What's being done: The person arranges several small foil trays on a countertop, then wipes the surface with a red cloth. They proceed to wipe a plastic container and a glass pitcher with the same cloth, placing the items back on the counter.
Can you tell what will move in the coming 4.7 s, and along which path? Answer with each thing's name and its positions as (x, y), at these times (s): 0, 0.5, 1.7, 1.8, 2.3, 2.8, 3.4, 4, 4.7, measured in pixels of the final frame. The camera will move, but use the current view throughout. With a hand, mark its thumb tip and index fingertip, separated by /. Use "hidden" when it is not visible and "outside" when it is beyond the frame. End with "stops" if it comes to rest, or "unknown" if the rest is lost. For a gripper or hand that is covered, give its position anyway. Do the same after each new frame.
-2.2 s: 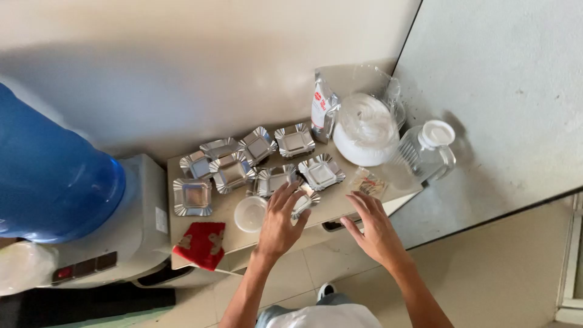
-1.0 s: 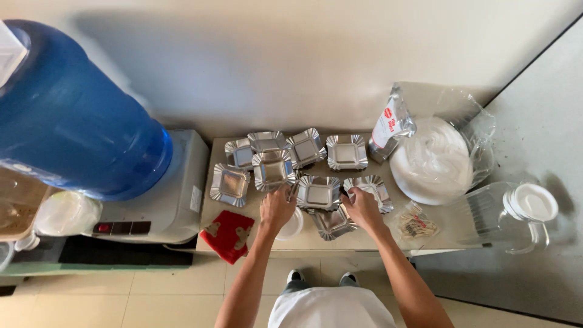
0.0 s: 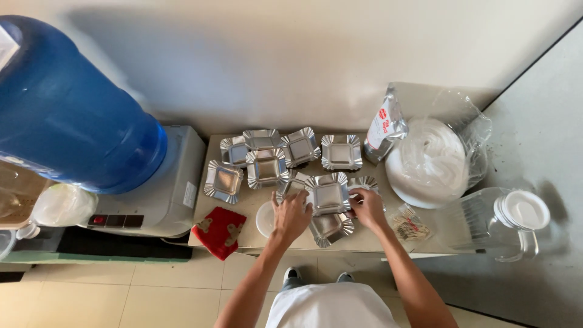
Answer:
square foil tray: (328, 193) (363, 197) (370, 198) (370, 198) (370, 198) (370, 198) hidden hidden hidden
square foil tray: (331, 227) (331, 227) (331, 227) (328, 221) (326, 224) (344, 201) (359, 195) (359, 200) (349, 174)
left hand: (308, 204)/(308, 195) (333, 215)/(334, 204) (315, 236)/(304, 230) (313, 236)/(303, 232) (313, 241)/(311, 241) (327, 216)/(325, 214) (343, 206)/(338, 208) (344, 208)/(337, 210) (333, 185)/(328, 184)
right hand: (350, 200)/(348, 194) (386, 203)/(385, 197) (360, 222)/(360, 220) (358, 227)/(357, 226) (350, 232)/(351, 228) (370, 213)/(370, 209) (384, 203)/(384, 202) (377, 203)/(378, 209) (370, 179)/(369, 180)

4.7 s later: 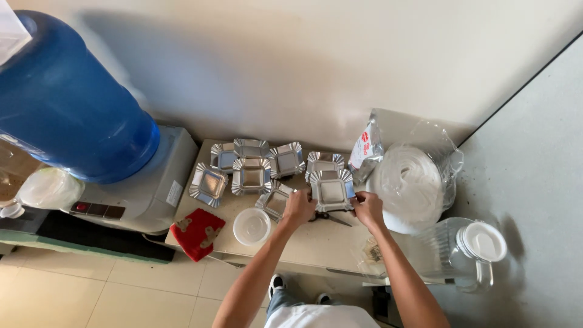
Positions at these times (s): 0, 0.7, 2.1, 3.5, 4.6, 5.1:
square foil tray: (332, 190) (327, 168) (323, 167) (323, 167) hidden hidden
square foil tray: (276, 200) (276, 200) (276, 200) (294, 189) (327, 169) (325, 167)
left hand: (316, 199)/(311, 198) (307, 174)/(305, 169) (278, 187)/(275, 189) (277, 187)/(270, 180) (309, 177)/(310, 167) (276, 176)/(272, 166)
right hand: (352, 197)/(351, 198) (344, 178)/(344, 180) (323, 181)/(325, 182) (318, 190)/(318, 187) (339, 181)/(345, 183) (303, 179)/(307, 174)

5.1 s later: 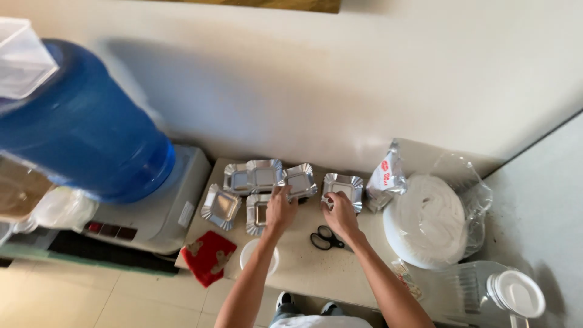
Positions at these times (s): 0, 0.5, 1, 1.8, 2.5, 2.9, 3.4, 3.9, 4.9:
square foil tray: (261, 214) (261, 214) (255, 205) (332, 182) (341, 187) stops
square foil tray: (221, 207) (221, 207) (221, 207) (221, 207) (221, 207) (221, 207) (221, 207) (225, 216) (320, 179)
left hand: (295, 198)/(290, 186) (259, 210)/(246, 202) (262, 213)/(252, 193) (318, 188)/(316, 169) (327, 192)/(325, 180) (322, 193)/(321, 176) (253, 193)/(247, 179) (215, 220)/(210, 207) (304, 189)/(301, 171)
right hand: (323, 202)/(326, 197) (297, 214)/(298, 208) (294, 213)/(297, 200) (358, 189)/(358, 186) (359, 206)/(361, 199) (344, 197)/(354, 188) (281, 196)/(288, 190) (248, 227)/(246, 216) (343, 187)/(344, 178)

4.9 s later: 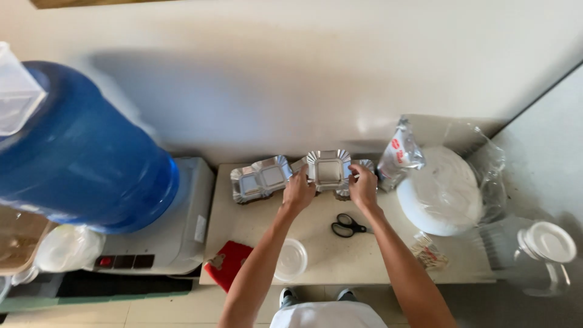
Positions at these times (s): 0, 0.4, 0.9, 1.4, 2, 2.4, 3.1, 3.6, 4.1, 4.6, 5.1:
square foil tray: (329, 170) (353, 179) (351, 178) (354, 178) (354, 178) (354, 178) hidden hidden hidden hidden hidden
square foil tray: (272, 174) (272, 174) (272, 174) (272, 174) (278, 173) (298, 169) (348, 175) (349, 179) (358, 180) stops
left hand: (312, 183)/(305, 165) (337, 190)/(332, 176) (339, 184)/(325, 166) (272, 178)/(258, 168) (264, 183)/(262, 177) (281, 181)/(279, 173) (332, 184)/(329, 186) (330, 183)/(323, 179) (300, 183)/(291, 172) (285, 190)/(279, 186) (286, 186)/(281, 184)
right hand: (351, 175)/(350, 166) (372, 185)/(373, 180) (364, 186)/(368, 175) (310, 170)/(309, 167) (297, 174)/(296, 172) (318, 172)/(317, 169) (370, 182)/(372, 179) (364, 182)/(370, 178) (326, 173)/(330, 165) (311, 183)/(315, 174) (315, 181)/(319, 175)

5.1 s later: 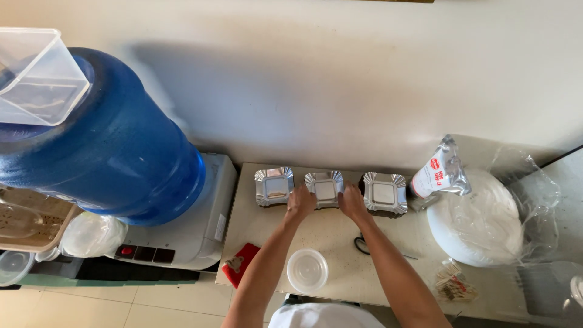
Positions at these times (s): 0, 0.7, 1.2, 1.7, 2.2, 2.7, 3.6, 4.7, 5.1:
square foil tray: (324, 189) (326, 186) (365, 186) (383, 193) (384, 197) (384, 197) (384, 197) hidden hidden
square foil tray: (274, 186) (274, 186) (274, 186) (274, 186) (274, 186) (274, 186) (278, 190) (363, 181) (383, 192)
left hand: (310, 194)/(305, 191) (308, 195)/(303, 179) (341, 194)/(338, 176) (359, 199)/(359, 188) (354, 197)/(350, 180) (295, 192)/(290, 179) (260, 198)/(258, 179) (342, 185)/(341, 165) (360, 195)/(361, 175)
right hand: (340, 192)/(345, 186) (348, 195)/(343, 189) (381, 198)/(379, 185) (397, 206)/(399, 195) (385, 191)/(391, 182) (326, 183)/(328, 175) (298, 193)/(297, 188) (380, 188)/(383, 186) (397, 197)/(400, 196)

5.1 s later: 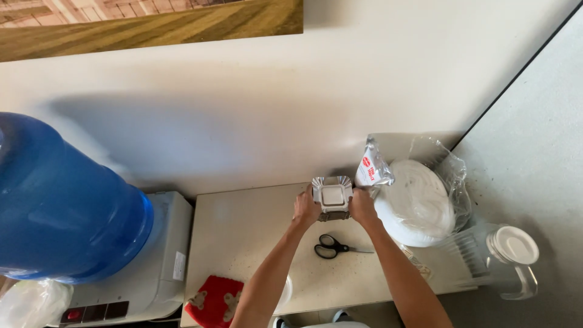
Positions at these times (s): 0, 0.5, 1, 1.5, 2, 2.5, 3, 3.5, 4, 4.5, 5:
round clear plastic container: (282, 290) (282, 290) (282, 290) (282, 290) (282, 290) (282, 290) (273, 285) (274, 272) (266, 283) (266, 283) (284, 271)
red patterned cloth: (214, 302) (214, 302) (214, 302) (214, 302) (214, 302) (214, 302) (214, 302) (214, 302) (217, 313) (212, 311) (244, 307)
left hand: (315, 202)/(312, 183) (322, 213)/(315, 209) (320, 212)/(316, 208) (303, 219)/(295, 205) (260, 234)/(260, 226) (248, 291)/(241, 278) (261, 290)/(254, 276) (259, 274)/(249, 256) (206, 284)/(208, 270) (273, 306)/(265, 257) (291, 293)/(286, 244)
right hand: (350, 197)/(353, 196) (344, 208)/(352, 199) (342, 206)/(348, 202) (345, 220)/(358, 206) (321, 240)/(331, 225) (290, 284)/(294, 266) (292, 284)/(293, 268) (292, 267)/(300, 250) outside/(205, 291) outside/(200, 314) (249, 321)/(247, 310)

